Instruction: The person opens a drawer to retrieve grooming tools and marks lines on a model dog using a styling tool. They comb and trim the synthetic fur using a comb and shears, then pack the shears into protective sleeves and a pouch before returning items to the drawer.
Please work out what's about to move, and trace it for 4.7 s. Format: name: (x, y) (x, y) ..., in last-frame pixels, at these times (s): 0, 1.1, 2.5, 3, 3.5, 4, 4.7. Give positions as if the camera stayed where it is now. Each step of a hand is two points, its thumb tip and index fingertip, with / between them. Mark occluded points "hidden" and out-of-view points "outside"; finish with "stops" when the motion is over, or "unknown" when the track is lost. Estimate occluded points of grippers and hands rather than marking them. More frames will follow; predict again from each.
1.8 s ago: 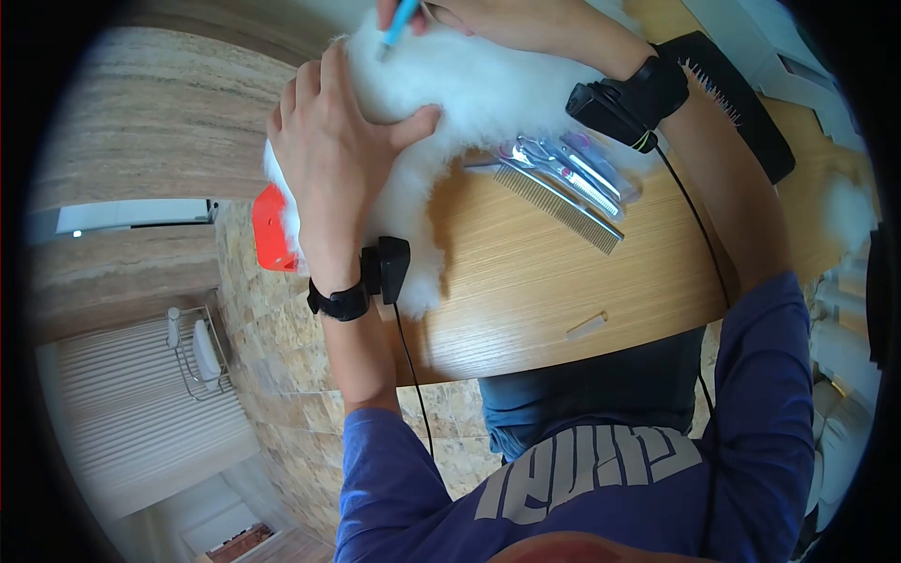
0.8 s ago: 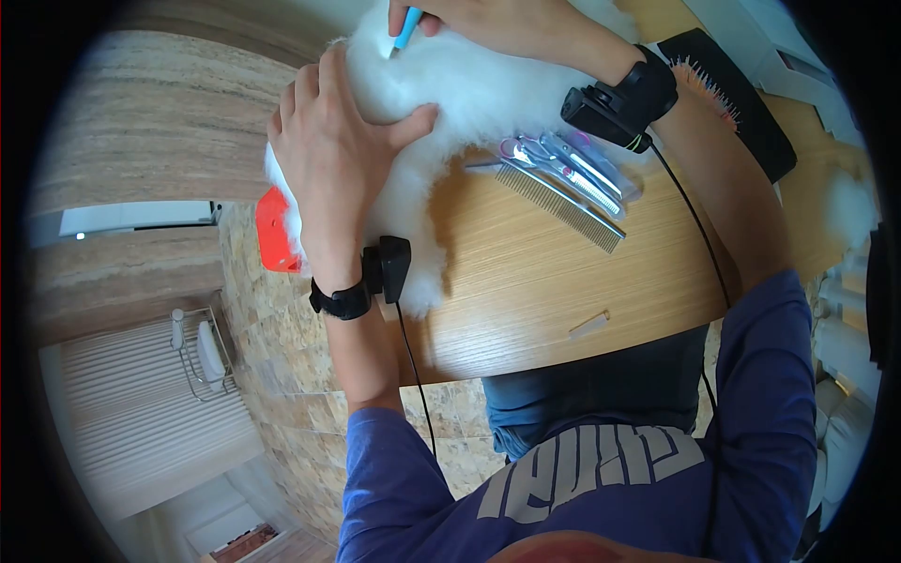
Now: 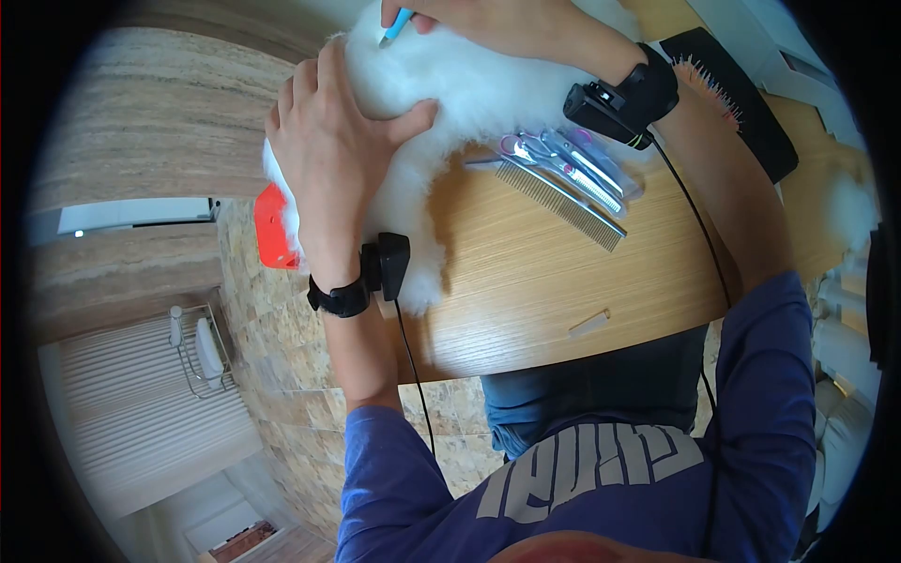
blue pen-shaped styling tool: (401, 18) (471, 19) (429, 9) outside outside outside outside
left hand: (428, 110)/(341, 44) (426, 109)/(342, 46) (421, 108)/(338, 46) (415, 104)/(332, 43) (412, 109)/(329, 48) (412, 108)/(326, 47) (377, 141)/(306, 60)
right hand: outside/(404, 16) (402, 1)/(462, 51) (387, 24)/(457, 45) outside (403, 13)/(459, 41) outside (422, 15)/(483, 38)

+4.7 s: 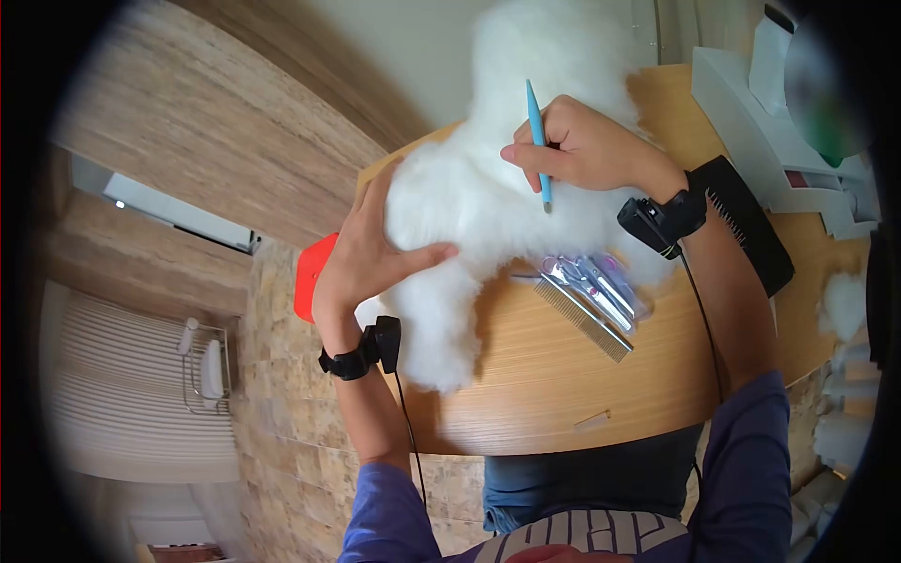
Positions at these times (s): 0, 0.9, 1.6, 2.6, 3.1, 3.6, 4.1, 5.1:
blue pen-shaped styling tool: (538, 138) (541, 180) (523, 149) (534, 142) (534, 129) (571, 155) (553, 106) (528, 133)
right hand: (508, 158)/(546, 182) (505, 191)/(522, 207) (495, 146)/(495, 161) (498, 133)/(504, 154) (500, 124)/(507, 141) (531, 167)/(553, 184) (518, 122)/(506, 126) (511, 112)/(531, 125)

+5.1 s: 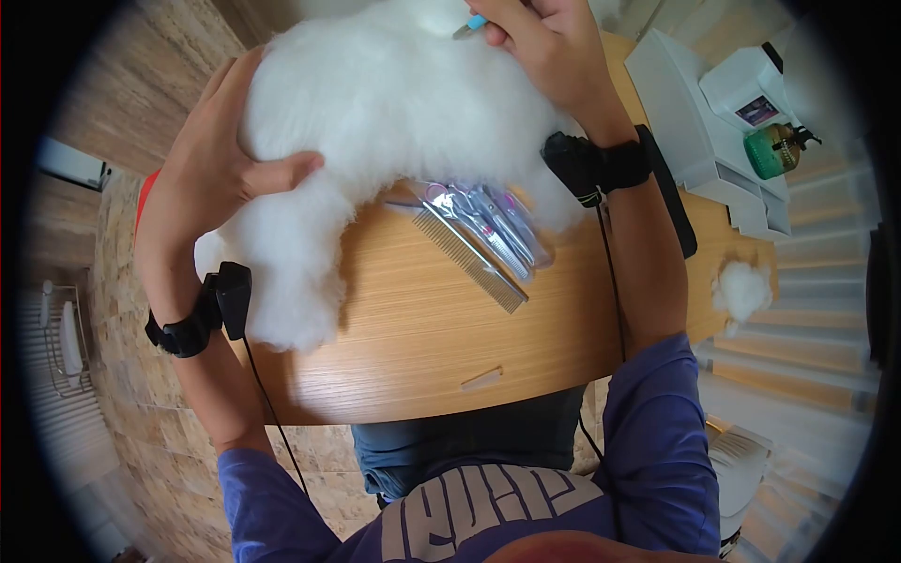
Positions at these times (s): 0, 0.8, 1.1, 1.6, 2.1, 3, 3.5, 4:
blue pen-shaped styling tool: (477, 23) (503, 24) (498, 8) outside outside outside (561, 4) outside
left hand: (309, 160)/(274, 51) (311, 158)/(285, 55) (315, 152)/(291, 49) (318, 163)/(292, 56) (320, 163)/(299, 54) stops
right hand: outside/(485, 15) (456, 53)/(477, 73) outside/(480, 10) outside outside/(496, 24) (480, 26)/(485, 47) (539, 2)/(547, 22) (499, 21)/(514, 41)

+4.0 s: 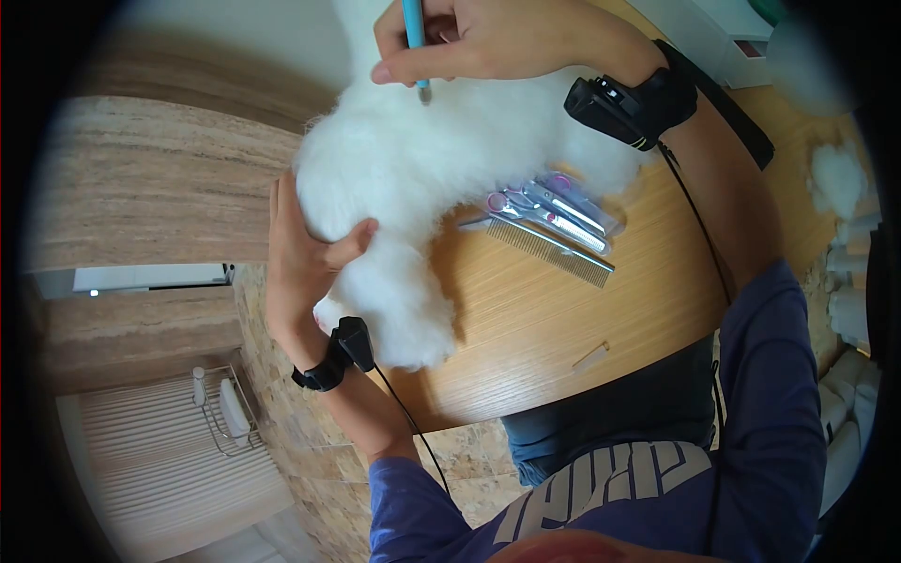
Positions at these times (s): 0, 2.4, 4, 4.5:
blue pen-shaped styling tool: (414, 25) (512, 22) hidden outside
right hand: (389, 85)/(429, 75) (503, 27)/(530, 33) unknown

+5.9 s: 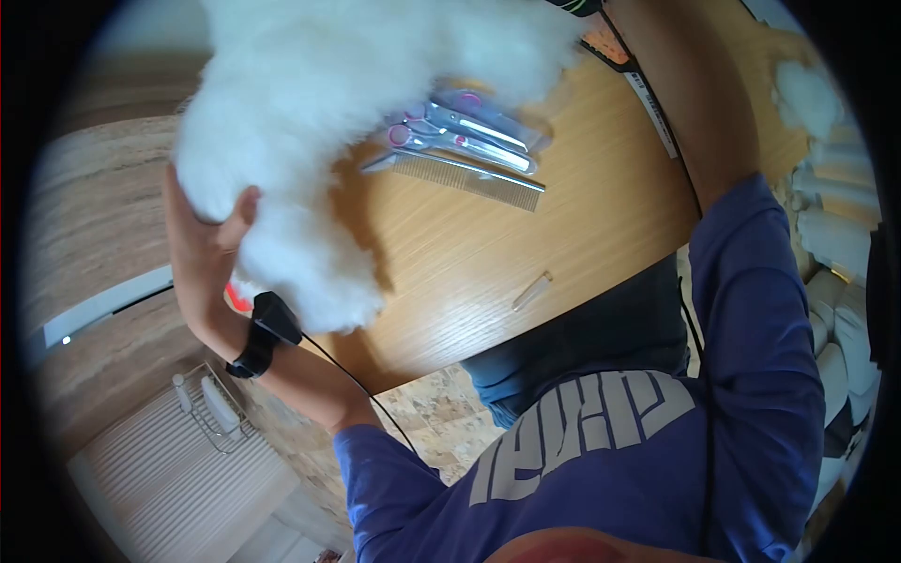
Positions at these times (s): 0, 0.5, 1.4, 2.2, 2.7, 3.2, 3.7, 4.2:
blue pen-shaped styling tool: hidden hidden (165, 111) (181, 136) (190, 92) (191, 111) (188, 105) (175, 85)

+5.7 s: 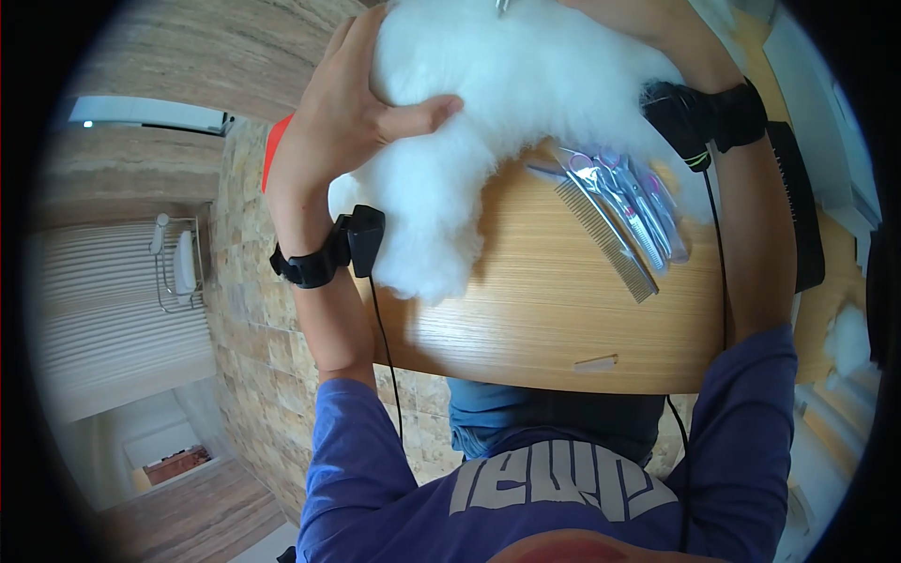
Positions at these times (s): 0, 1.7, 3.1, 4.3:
blue pen-shaped styling tool: (503, 6) hidden (495, 352) hidden
fluffy white model dog: (528, 73) (491, 116) (445, 171) (526, 44)
left hand: (450, 104)/(406, 4) (343, 193)/(316, 167) (277, 218)/(332, 225) (401, 139)/(381, 99)

